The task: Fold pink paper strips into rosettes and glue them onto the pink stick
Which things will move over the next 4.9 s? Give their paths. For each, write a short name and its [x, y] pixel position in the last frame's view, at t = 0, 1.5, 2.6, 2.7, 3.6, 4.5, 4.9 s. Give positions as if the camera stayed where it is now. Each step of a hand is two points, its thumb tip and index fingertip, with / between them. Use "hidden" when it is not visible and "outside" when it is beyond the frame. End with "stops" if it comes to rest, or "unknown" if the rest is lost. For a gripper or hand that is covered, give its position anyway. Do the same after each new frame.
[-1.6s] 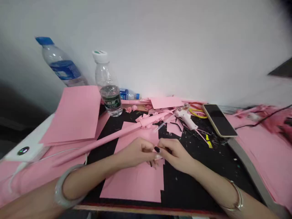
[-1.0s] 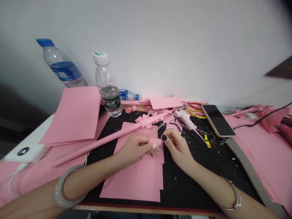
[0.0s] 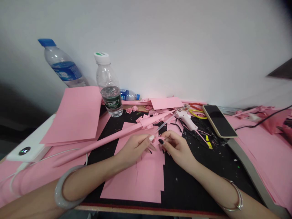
left hand: [153, 136]/[157, 146] [154, 144]/[151, 148] [158, 148]/[154, 137] [158, 151]/[156, 139] [158, 149]/[157, 151] [154, 136]/[157, 140] [158, 142]/[158, 141]
right hand: [161, 140]/[161, 141] [157, 148]/[159, 147] [159, 142]/[165, 151] [159, 144]/[164, 151] [159, 145]/[160, 149] [163, 150]/[153, 140] [167, 144]/[154, 140]

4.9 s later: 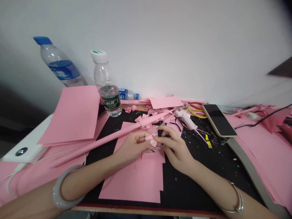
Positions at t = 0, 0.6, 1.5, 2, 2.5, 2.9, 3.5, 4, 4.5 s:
small folded pink paper strip: [153, 141] [157, 152] [156, 140] [155, 145] [157, 148] [155, 144] [159, 150] [155, 138] [155, 142]
left hand: [157, 142]/[157, 141] [161, 154]/[162, 159] [155, 143]/[159, 146] [153, 149]/[157, 157] [161, 151]/[159, 156] [158, 146]/[158, 151] [159, 152]/[162, 158] [156, 141]/[157, 143] [159, 147]/[159, 151]
right hand: [166, 144]/[153, 140] [159, 146]/[167, 159] [161, 142]/[161, 141] [159, 146]/[156, 147] [163, 147]/[154, 145] [165, 146]/[153, 145] [160, 143]/[165, 154] [164, 136]/[160, 136] [157, 141]/[157, 142]

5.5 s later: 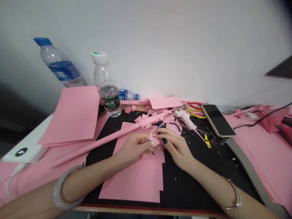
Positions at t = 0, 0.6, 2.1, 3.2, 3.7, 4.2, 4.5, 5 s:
small folded pink paper strip: [154, 140] [156, 153] [155, 142] [152, 139] [151, 138] [155, 151] [157, 148] [155, 147]
left hand: [159, 142]/[159, 146] [162, 157]/[161, 159] [159, 146]/[160, 148] [153, 136]/[156, 141] [155, 140]/[159, 140] [158, 154]/[157, 161] [159, 153]/[158, 162] [156, 155]/[156, 164]
right hand: [164, 140]/[156, 138] [158, 146]/[166, 155] [160, 142]/[164, 154] [161, 147]/[150, 138] [164, 145]/[151, 137] [158, 147]/[165, 156] [159, 143]/[156, 144] [158, 148]/[157, 154]

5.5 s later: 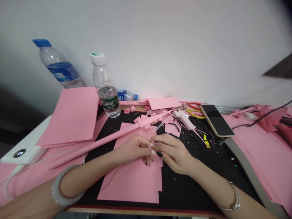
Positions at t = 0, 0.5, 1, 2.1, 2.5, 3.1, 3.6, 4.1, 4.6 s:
small folded pink paper strip: [153, 147] [153, 152] [152, 143] [155, 148] [155, 153] [151, 141] [153, 139] [155, 141] [153, 141]
left hand: [157, 153]/[154, 158] [158, 156]/[157, 162] [156, 149]/[154, 154] [158, 149]/[157, 153] [155, 156]/[152, 161] [151, 142]/[154, 144] [150, 141]/[157, 144] [152, 146]/[152, 146] [151, 144]/[154, 140]
right hand: [160, 153]/[150, 149] [157, 149]/[160, 158] [155, 145]/[153, 144] [160, 144]/[158, 147] [157, 149]/[160, 158] [157, 143]/[155, 146] [160, 141]/[156, 145] [158, 144]/[153, 145] [160, 144]/[158, 151]

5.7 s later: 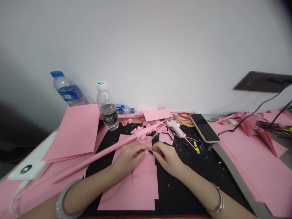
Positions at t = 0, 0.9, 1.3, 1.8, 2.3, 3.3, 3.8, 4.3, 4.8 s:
small folded pink paper strip: [149, 149] [149, 150] [149, 151] [148, 153] stops
left hand: [146, 151]/[149, 151] [144, 150]/[151, 151] [145, 153]/[150, 151] [145, 153]/[146, 151] [143, 155]/[143, 157] [144, 155]/[147, 159] [144, 157]/[145, 162] [145, 158]/[144, 163] [146, 160]/[143, 163]
right hand: [153, 151]/[152, 152] [155, 151]/[152, 153] [155, 151]/[152, 154] [153, 156]/[152, 158] [153, 157]/[151, 159] [154, 156]/[152, 161] [153, 157]/[155, 162] [153, 157]/[153, 163] [153, 158]/[152, 163]

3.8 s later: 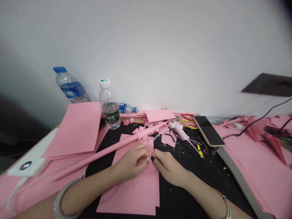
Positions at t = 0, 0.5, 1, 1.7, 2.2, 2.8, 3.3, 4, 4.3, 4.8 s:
left hand: [146, 159]/[147, 164] [147, 160]/[146, 165] [147, 162]/[144, 165] [144, 163]/[145, 166] [151, 158]/[148, 162] [155, 159]/[150, 165] [155, 163]/[148, 163] [152, 155]/[148, 164] [151, 154]/[149, 165] [151, 153]/[148, 164]
right hand: [155, 159]/[157, 165] [155, 159]/[154, 165] [154, 160]/[154, 165] [154, 159]/[158, 163] [153, 158]/[157, 164] [153, 161]/[154, 167] [151, 160]/[154, 169] [152, 158]/[154, 168] [149, 160]/[146, 174] [149, 161]/[150, 172]

